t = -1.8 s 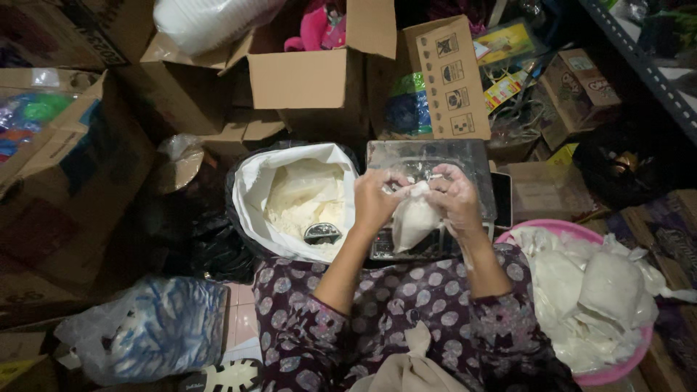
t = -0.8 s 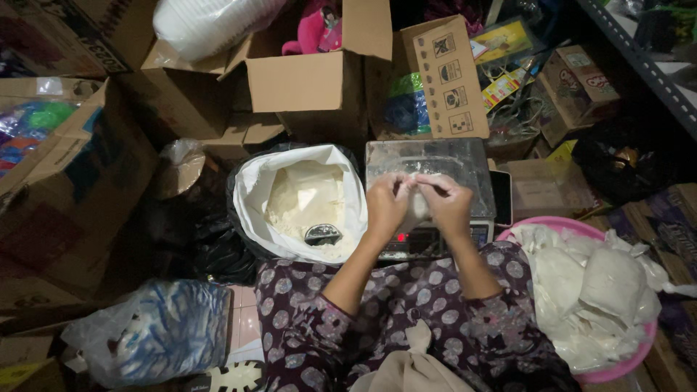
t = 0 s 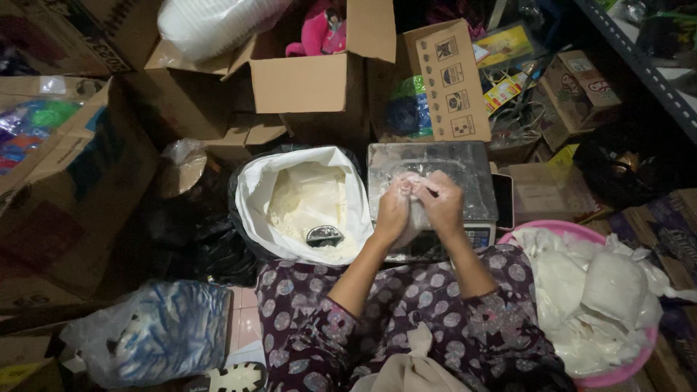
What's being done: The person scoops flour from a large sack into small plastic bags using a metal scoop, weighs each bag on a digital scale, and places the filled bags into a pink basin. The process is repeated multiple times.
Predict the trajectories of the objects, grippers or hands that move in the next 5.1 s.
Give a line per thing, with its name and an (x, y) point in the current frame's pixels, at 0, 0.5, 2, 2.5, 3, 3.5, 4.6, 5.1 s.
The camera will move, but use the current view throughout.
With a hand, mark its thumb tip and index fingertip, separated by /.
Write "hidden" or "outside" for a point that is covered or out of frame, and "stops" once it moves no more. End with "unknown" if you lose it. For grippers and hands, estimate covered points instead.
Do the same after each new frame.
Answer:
knotted plastic bag of flour: (414, 220) (417, 228) (416, 196) (405, 189) (413, 195) (416, 203) (426, 201) (467, 204)
left hand: (406, 183)/(414, 176) (425, 187)/(427, 184) (427, 216)/(420, 190) (405, 198)/(405, 183) (410, 202)/(403, 195) (421, 203)/(406, 197) (441, 214)/(410, 194) (475, 214)/(461, 191)
right hand: (416, 186)/(417, 182) (423, 176)/(420, 177) (423, 164)/(420, 152) (405, 189)/(429, 158) (413, 200)/(418, 185) (425, 195)/(426, 188) (440, 187)/(439, 190) (479, 198)/(471, 191)

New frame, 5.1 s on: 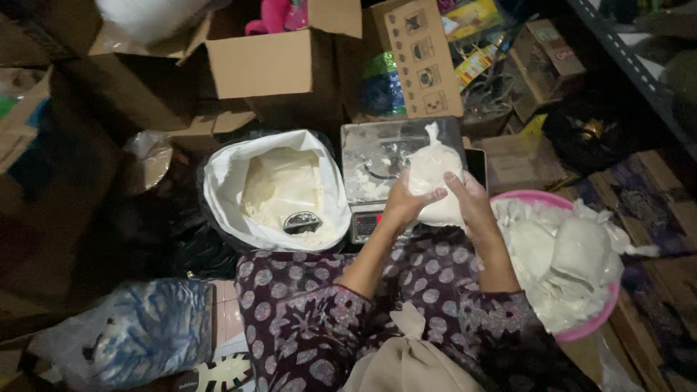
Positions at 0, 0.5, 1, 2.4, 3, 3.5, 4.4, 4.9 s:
knotted plastic bag of flour: (437, 183) (500, 196) (552, 226) (554, 254) (562, 251) (562, 251) (562, 251) hidden
left hand: (445, 192)/(431, 170) (502, 200)/(495, 174) (547, 237)/(541, 217) (534, 251)/(522, 235) (487, 216)/(488, 210) (399, 198)/(400, 192) (316, 212)/(316, 208) (308, 210)/(310, 206)
right hand: (449, 175)/(441, 169) (508, 195)/(505, 186) (561, 233)/(564, 216) (580, 247)/(595, 242) (523, 204)/(527, 196) (422, 185)/(420, 179) (325, 211)/(324, 206) (322, 209)/(325, 202)

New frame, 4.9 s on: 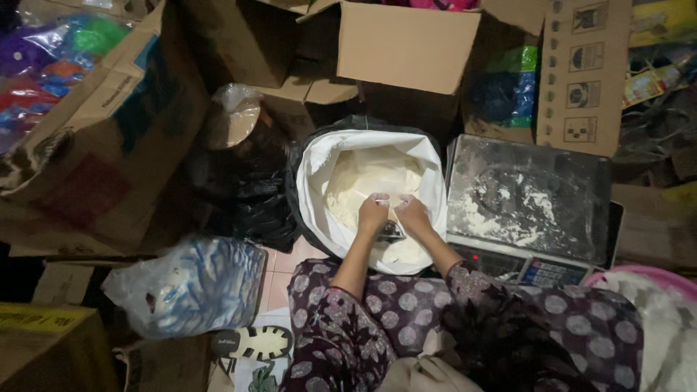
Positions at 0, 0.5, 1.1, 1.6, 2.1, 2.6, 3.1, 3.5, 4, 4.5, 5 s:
small clear plastic bag: (392, 203) (392, 199) (391, 198) (387, 194) (387, 191) (389, 193) (380, 185) (380, 182) (375, 182) (375, 181) (385, 183)
left hand: (384, 203)/(385, 198) (387, 203)/(387, 195) (390, 212)/(382, 184) (375, 192)/(373, 192) (379, 188)/(373, 190) (391, 196)/(388, 185) (359, 183)/(359, 182) (358, 179)/(358, 179) (357, 178)/(358, 179) (352, 171)/(355, 177) (382, 183)/(382, 179)
right hand: (398, 206)/(402, 198) (390, 208)/(399, 208) (395, 186)/(396, 190) (395, 194)/(391, 189) (390, 191)/(389, 187) (395, 186)/(392, 183) (410, 180)/(407, 177) (407, 176)/(405, 176) (397, 176)/(404, 181) (402, 180)/(408, 173) (385, 189)/(384, 176)

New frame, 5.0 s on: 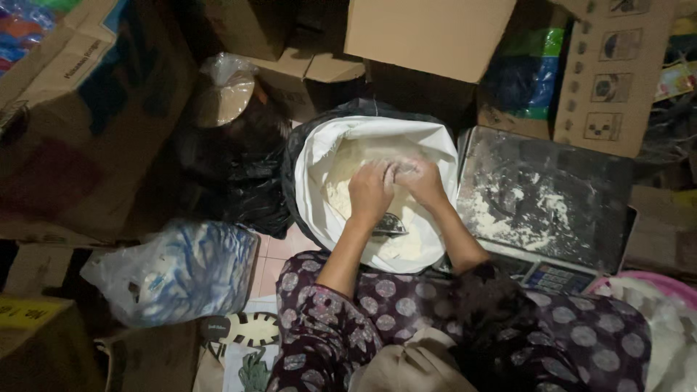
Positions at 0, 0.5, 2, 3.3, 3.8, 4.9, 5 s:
small clear plastic bag: (393, 169) (390, 182) (416, 206) (427, 219) (431, 220) stops
left hand: (391, 169)/(392, 164) (375, 153)/(376, 147) (419, 208)/(415, 202) (435, 220)/(415, 208) (445, 225)/(427, 215) (430, 208)/(420, 206) (431, 211)/(424, 200)
right hand: (392, 175)/(392, 161) (408, 192)/(406, 189) (428, 201)/(417, 191) (446, 210)/(438, 203) (443, 203)/(434, 202) (447, 206)/(442, 199) (442, 205)/(437, 203)

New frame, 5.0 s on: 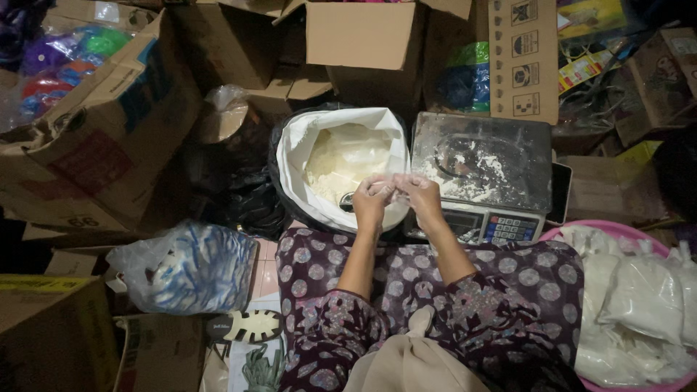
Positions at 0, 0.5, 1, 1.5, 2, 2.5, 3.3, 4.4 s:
left hand: (390, 185)/(385, 177) (371, 182)/(378, 180) (365, 177)/(368, 185) (376, 173)/(381, 175) (382, 179)/(390, 175) (399, 195)/(401, 194) (400, 196)/(398, 189) (373, 193)/(367, 176)
right hand: (399, 179)/(395, 179) (404, 179)/(397, 179) (404, 175)/(396, 177) (398, 185)/(395, 181) (401, 180)/(396, 174) (415, 168)/(407, 175) (409, 176)/(402, 172) (403, 186)/(409, 180)

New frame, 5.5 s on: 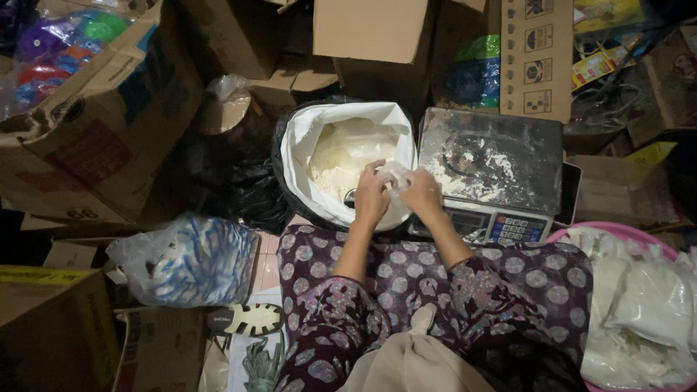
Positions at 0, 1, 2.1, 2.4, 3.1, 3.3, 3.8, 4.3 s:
small clear plastic bag: (395, 176) (365, 168) (340, 167) (345, 180) (358, 203) (359, 203) (349, 196) (342, 192)
metal scoop: (351, 197) (351, 197) (349, 179) (357, 150) (349, 133) (348, 141) (346, 157) (351, 168)
left hand: (383, 190)/(393, 185) (352, 176)/(354, 158) (326, 171)/(328, 163) (329, 183)/(332, 178) (347, 200)/(347, 202) (346, 201)/(346, 203) (341, 202)/(341, 203) (335, 192)/(334, 197)
right hand: (399, 187)/(405, 176) (382, 180)/(377, 173) (373, 201)/(361, 189) (381, 176)/(371, 161) (377, 166)/(368, 152) (375, 171)/(367, 157) (370, 185)/(368, 183) (377, 196)/(382, 194)

